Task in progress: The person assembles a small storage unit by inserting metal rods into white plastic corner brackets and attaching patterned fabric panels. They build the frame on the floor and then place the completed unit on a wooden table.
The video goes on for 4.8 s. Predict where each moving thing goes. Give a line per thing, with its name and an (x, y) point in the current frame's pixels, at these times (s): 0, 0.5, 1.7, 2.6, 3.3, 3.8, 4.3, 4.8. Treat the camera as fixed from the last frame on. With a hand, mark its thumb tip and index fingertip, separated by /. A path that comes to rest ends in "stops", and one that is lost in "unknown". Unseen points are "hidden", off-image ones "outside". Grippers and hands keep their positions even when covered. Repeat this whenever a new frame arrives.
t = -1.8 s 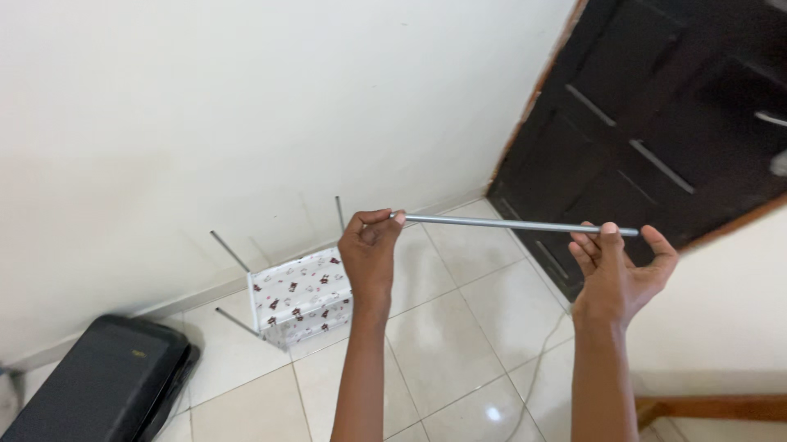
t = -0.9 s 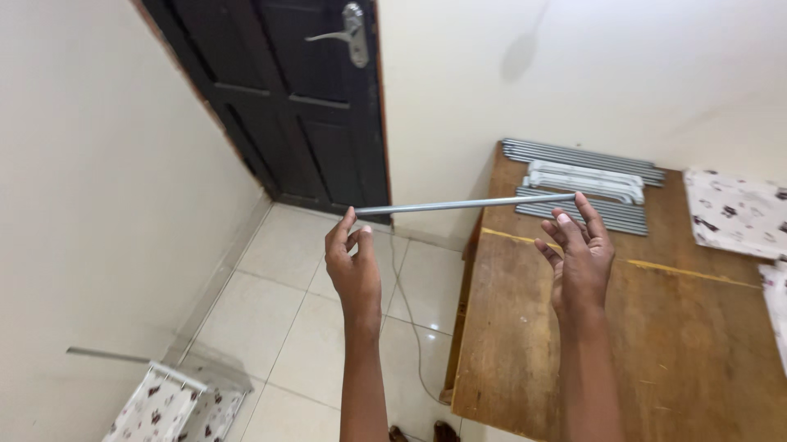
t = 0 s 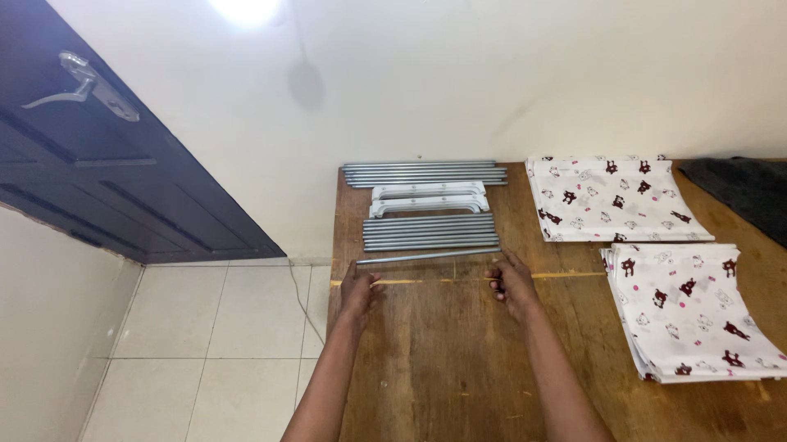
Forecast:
gray metal rod: (428, 255) (426, 252) (471, 220) stops
left hand: (371, 279)/(352, 264) (379, 264)/(361, 246) (55, 353)/(62, 378) outside outside outside outside outside
right hand: (496, 263)/(503, 248) (489, 254)/(497, 238) (272, 228)/(304, 253) outside outside outside outside outside

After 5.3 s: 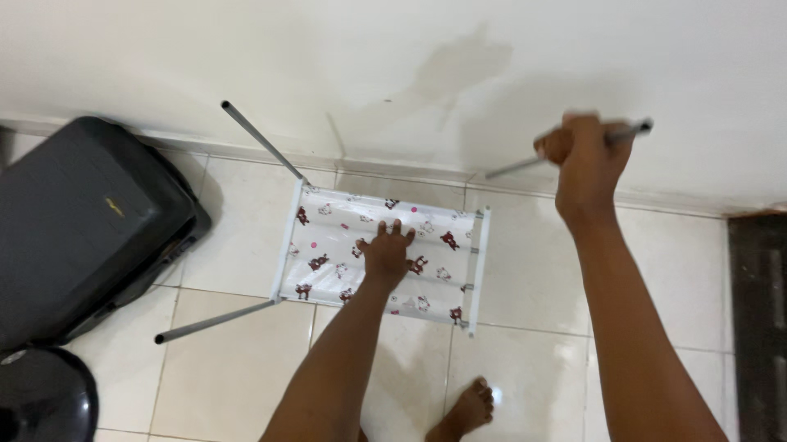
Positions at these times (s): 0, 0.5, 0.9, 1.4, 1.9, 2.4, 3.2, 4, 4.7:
gray metal rod: (568, 150) (619, 267) outside hidden hidden hidden hidden hidden outside
left hand: (411, 265)/(414, 232) (449, 273)/(463, 270) unknown
right hand: (574, 117)/(595, 157) outside unknown

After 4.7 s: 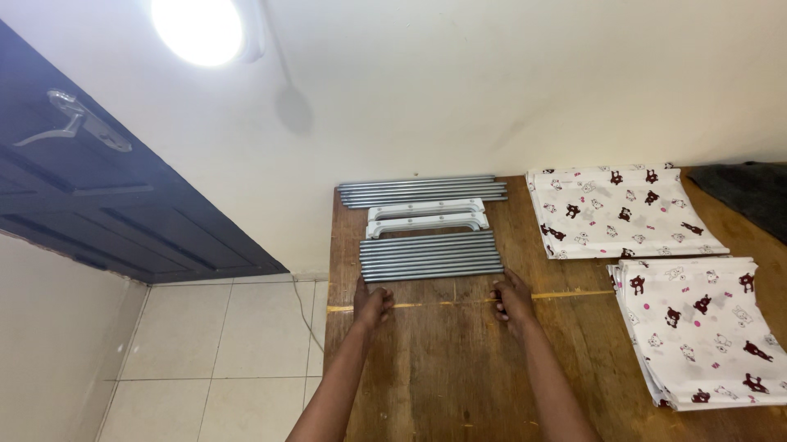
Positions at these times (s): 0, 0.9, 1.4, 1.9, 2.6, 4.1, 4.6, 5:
gray metal rod: (434, 276) (460, 267) stops
left hand: (383, 291)/(366, 271) (298, 248)/(252, 219) outside outside outside outside outside outside
right hand: (497, 285)/(504, 268) (446, 226)/(439, 219) (106, 365)/(124, 303) outside outside outside outside outside

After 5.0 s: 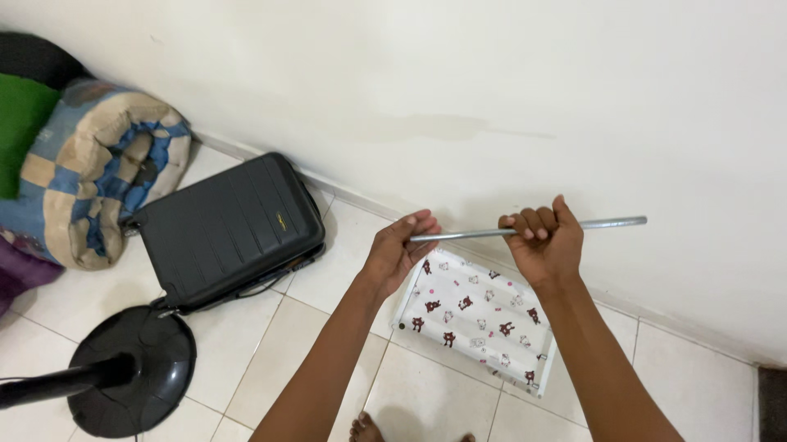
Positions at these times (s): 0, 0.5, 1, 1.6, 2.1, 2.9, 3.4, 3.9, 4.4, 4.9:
gray metal rod: (528, 230) (684, 197) hidden hidden hidden hidden hidden hidden hidden hidden
left hand: (412, 214)/(429, 214) (499, 174)/(472, 149) unknown
right hand: (561, 198)/(556, 234) outside unknown

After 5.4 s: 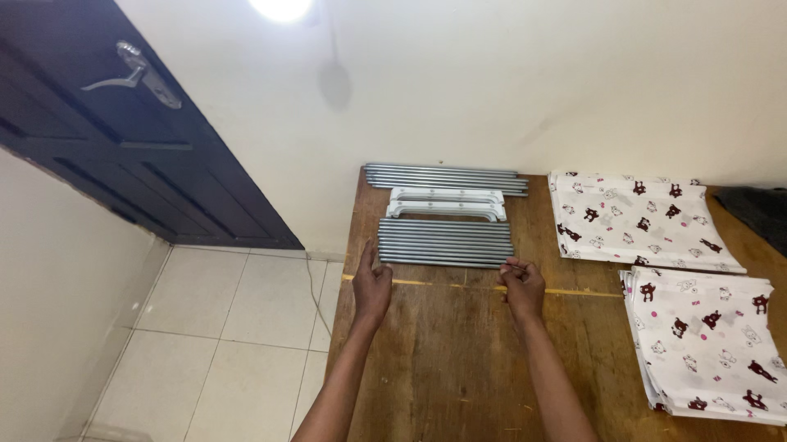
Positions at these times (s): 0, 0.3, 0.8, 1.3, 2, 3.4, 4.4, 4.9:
left hand: (386, 274)/(367, 246) (353, 230)/(333, 207) (44, 363)/outside outside outside outside outside outside
right hand: (504, 270)/(508, 264) (432, 233)/(454, 253) (145, 304)/(156, 274) outside outside outside outside outside

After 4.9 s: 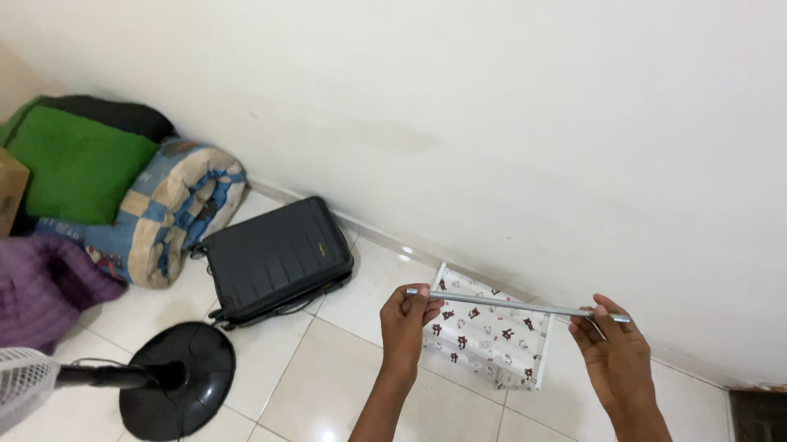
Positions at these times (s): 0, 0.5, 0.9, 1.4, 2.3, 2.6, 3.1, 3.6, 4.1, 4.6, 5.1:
gray metal rod: (518, 306) (664, 379) outside hidden hidden hidden hidden hidden hidden hidden hidden
left hand: (424, 287)/(431, 288) (490, 307)/(475, 276) outside outside unknown
right hand: (603, 303)/(596, 293) outside outside unknown

